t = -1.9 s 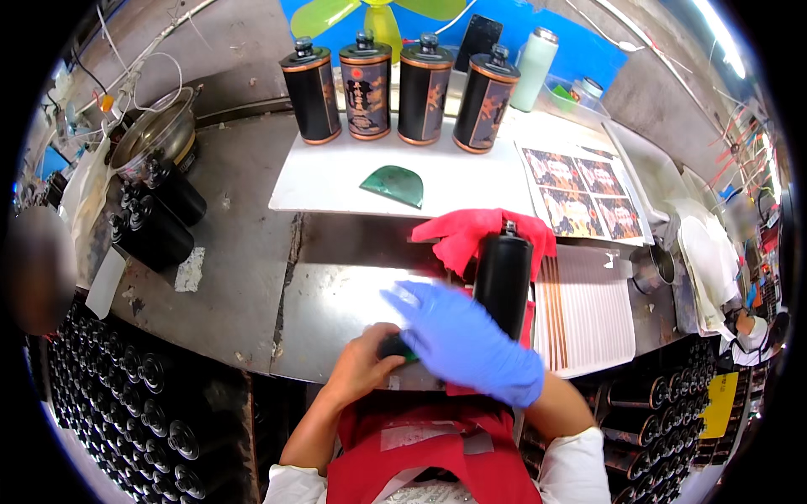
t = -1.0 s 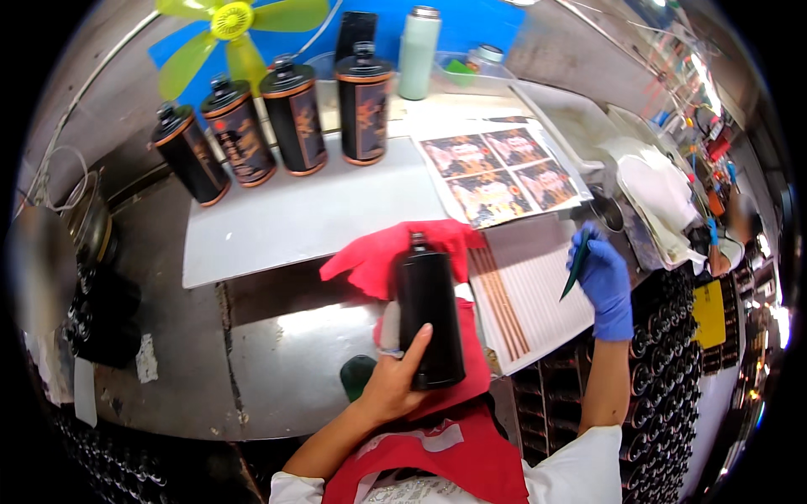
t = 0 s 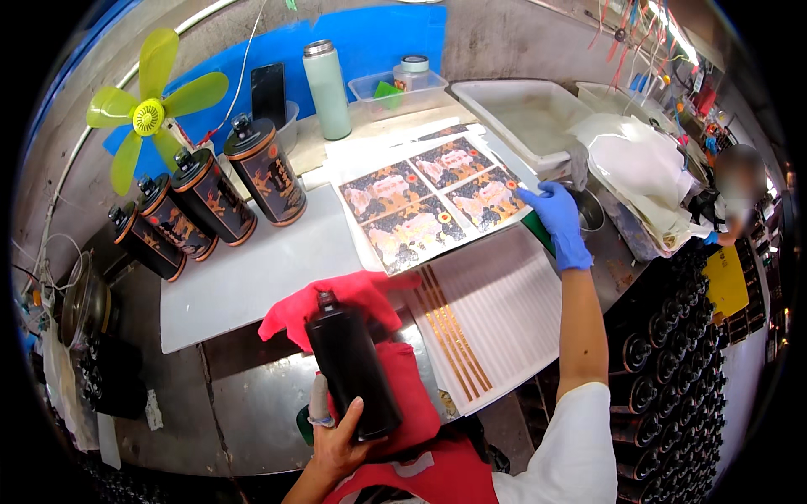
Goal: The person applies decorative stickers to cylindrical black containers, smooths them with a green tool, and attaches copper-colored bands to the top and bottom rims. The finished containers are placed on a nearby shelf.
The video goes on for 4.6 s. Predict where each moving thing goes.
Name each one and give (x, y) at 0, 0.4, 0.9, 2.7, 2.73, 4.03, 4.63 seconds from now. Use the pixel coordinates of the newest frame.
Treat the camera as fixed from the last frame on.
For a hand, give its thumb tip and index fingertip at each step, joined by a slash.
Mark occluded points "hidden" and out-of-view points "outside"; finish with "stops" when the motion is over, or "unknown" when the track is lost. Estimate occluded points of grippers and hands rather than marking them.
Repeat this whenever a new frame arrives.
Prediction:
green squeegee card: (537, 228) (541, 219) (539, 215) (491, 344) (489, 346) (394, 489) (401, 369)
decorative label sticker: (487, 199) (487, 200) (490, 199) (366, 372) (366, 374) (314, 458) (335, 379)
left hand: (383, 439)/(360, 401) (386, 437)/(365, 401) (387, 437)/(367, 401) (430, 417)/(416, 408) (435, 420)/(421, 409) (305, 458)/(304, 453) (313, 351)/(318, 350)
right hand: (521, 192)/(539, 193) (519, 199)/(533, 201) (523, 187)/(536, 192) (454, 303)/(452, 293) (452, 302)/(450, 293) (386, 446)/(387, 437) (372, 328)/(379, 329)

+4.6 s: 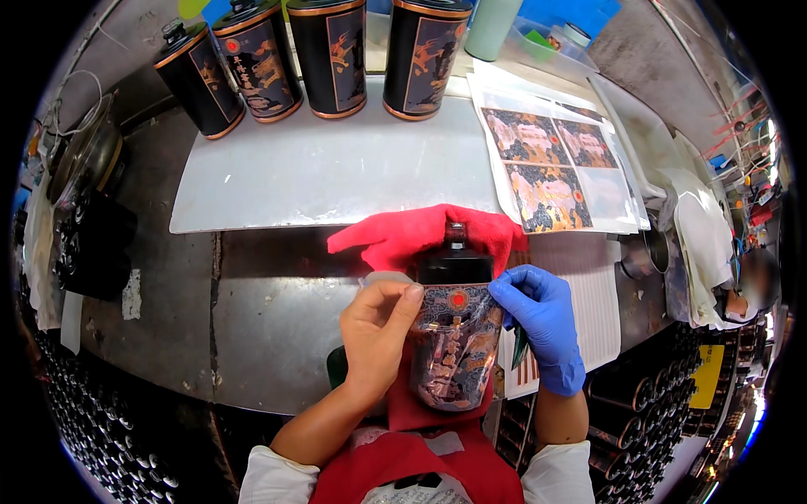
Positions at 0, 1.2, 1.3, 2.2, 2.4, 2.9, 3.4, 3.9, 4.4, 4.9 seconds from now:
green squeegee card: (520, 345) (518, 406) (519, 415) (511, 422) (512, 419) (514, 380) (512, 347) (510, 340) (514, 340) (513, 400)
decorative label sticker: (455, 343) (454, 330) (454, 328) (457, 328) (457, 327) (455, 331) (457, 333) (456, 334) (453, 330) (451, 324)
left hand: (413, 291)/(416, 291) (413, 373)/(411, 380) (415, 380)/(413, 384) (420, 384)/(410, 391) (417, 387)/(410, 381) (431, 362)/(412, 306) (414, 282)/(413, 270) (420, 269)/(410, 266) (423, 287)/(420, 264) (449, 388)/(419, 300)
right hand: (493, 285)/(493, 287) (491, 370)/(492, 368) (488, 380)/(487, 377) (478, 388)/(485, 391) (478, 390)/(488, 388) (492, 340)/(493, 325) (495, 291)/(495, 291) (494, 284)/(496, 280) (485, 296)/(488, 277) (479, 378)/(473, 334)

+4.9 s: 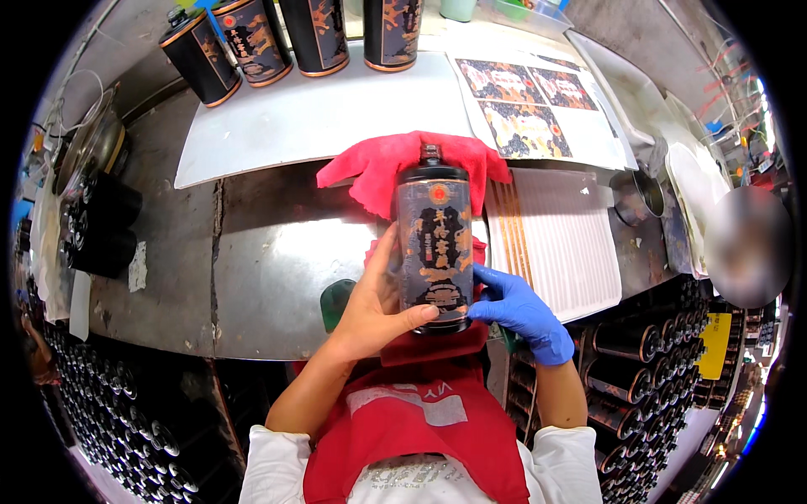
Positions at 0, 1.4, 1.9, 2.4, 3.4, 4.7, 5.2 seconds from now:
black bottle: (435, 246) (441, 251) (444, 254) (443, 257) (440, 249) (442, 254) (446, 258)
left hand: (434, 306)/(403, 225) (403, 244)/(398, 239) (404, 217)/(398, 218) (422, 239)/(398, 207) (431, 329)/(397, 246) (410, 213)/(409, 199) (397, 238)/(400, 210)
right hand: (470, 309)/(463, 268) (464, 301)/(471, 244) (470, 288)/(471, 243) (472, 290)/(470, 243) (466, 308)/(470, 253) (467, 277)/(464, 241) (465, 279)/(463, 249)

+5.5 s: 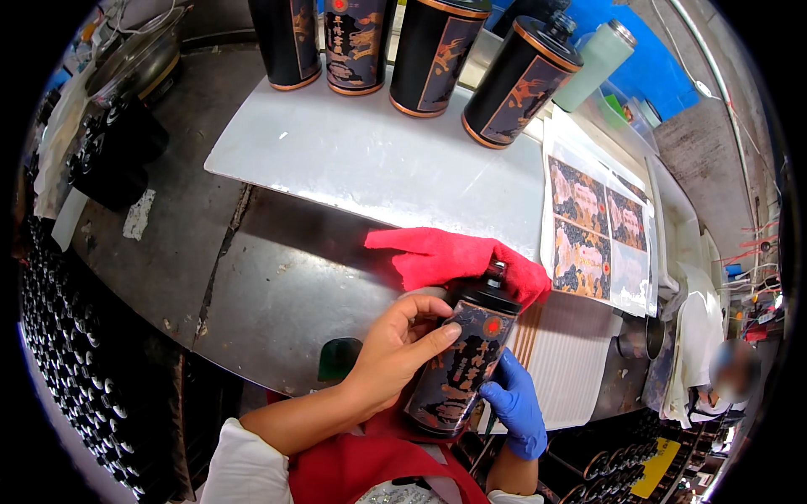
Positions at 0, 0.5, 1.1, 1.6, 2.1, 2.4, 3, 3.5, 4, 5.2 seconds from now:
green squeegee card: hidden hidden hidden hidden hidden hidden (502, 377) (497, 393) (471, 423) (512, 376)
left hand: (451, 328)/(447, 307) (448, 304)/(440, 302) (438, 294)/(433, 288) (439, 319)/(439, 290) (447, 317)/(443, 281) (459, 303)/(447, 282) (436, 292)/(430, 281) (420, 313)/(419, 275) (442, 362)/(436, 296) (359, 368)/(366, 337)
right hand: (477, 385)/(479, 348) (475, 386)/(478, 341) (474, 382)/(477, 343) (475, 383)/(477, 344) (477, 381)/(476, 349) (481, 380)/(479, 349) (510, 308)/(477, 328) (505, 330)/(496, 310) (466, 384)/(507, 314) (574, 332)/(538, 326)

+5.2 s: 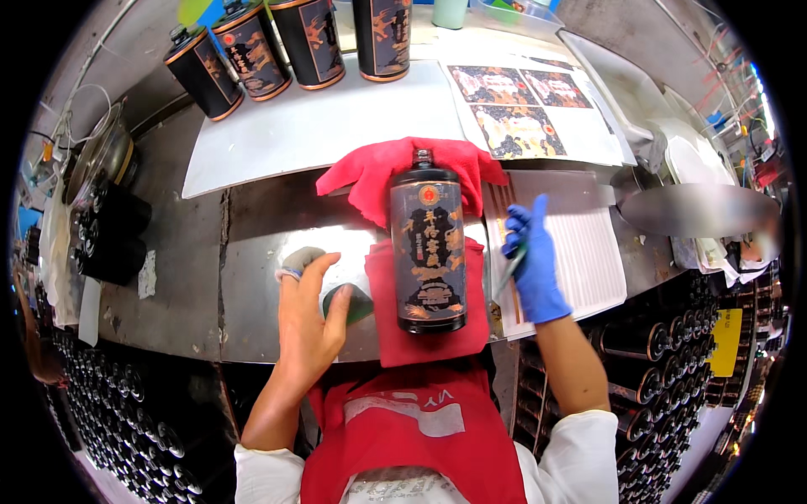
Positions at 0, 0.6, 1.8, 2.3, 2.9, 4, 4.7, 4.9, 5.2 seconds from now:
green squeegee card: (511, 268) (531, 264) (486, 241) (476, 257) (476, 270) (461, 206) (453, 207) (418, 363) (446, 292)
dark green squeegee card: (348, 304) (333, 305) (386, 230) (380, 265) (383, 288) (327, 296) stops
left hand: (345, 297)/(336, 262) (341, 309)/(336, 281) (383, 209)/(373, 203) (384, 249)/(371, 239) (387, 273)/(371, 258) (415, 344)/(361, 258) (408, 323)/(368, 264) (415, 331)/(365, 273) (422, 330)/(375, 274)
right hand: (546, 199)/(512, 211) (524, 270)/(529, 242) (482, 225)/(484, 209) (475, 242)/(481, 219) (473, 257)/(483, 229) (466, 208)/(465, 189) (463, 226)/(470, 203) (441, 376)/(431, 366) (452, 310)/(460, 285)

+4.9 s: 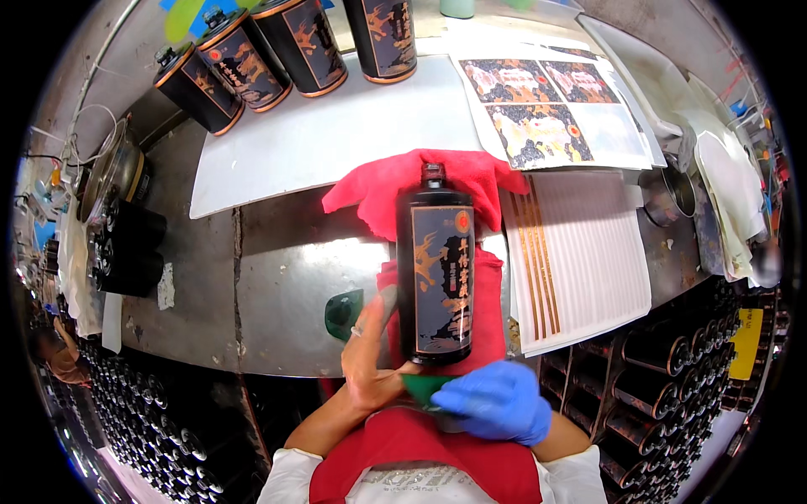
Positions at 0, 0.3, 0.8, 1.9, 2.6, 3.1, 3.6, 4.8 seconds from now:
green squeegee card: (429, 391) (459, 322) (411, 391) (441, 248) (465, 324) (547, 347) (581, 258) (601, 249)
decorative label sticker: (443, 278) (451, 277) (455, 278) (463, 279) (456, 276) (438, 277) (443, 274) (448, 278)
copper band strip: (545, 257) (545, 257) (545, 257) (545, 257) (545, 257) (545, 257) (545, 257) (570, 244)
left hand: (429, 352)/(377, 296) (437, 351)/(387, 298) (442, 355)/(385, 302) (449, 363)/(416, 338) (442, 359)/(380, 303) (436, 365)/(379, 274) (445, 363)/(379, 279) (459, 346)/(393, 269)
right hand: (451, 403)/(440, 397) (466, 338)/(474, 317) (437, 398)/(415, 393) (453, 279)/(433, 254) (477, 341)/(473, 324) (557, 342)/(568, 321) (562, 227)/(572, 207) (567, 212)/(557, 217)

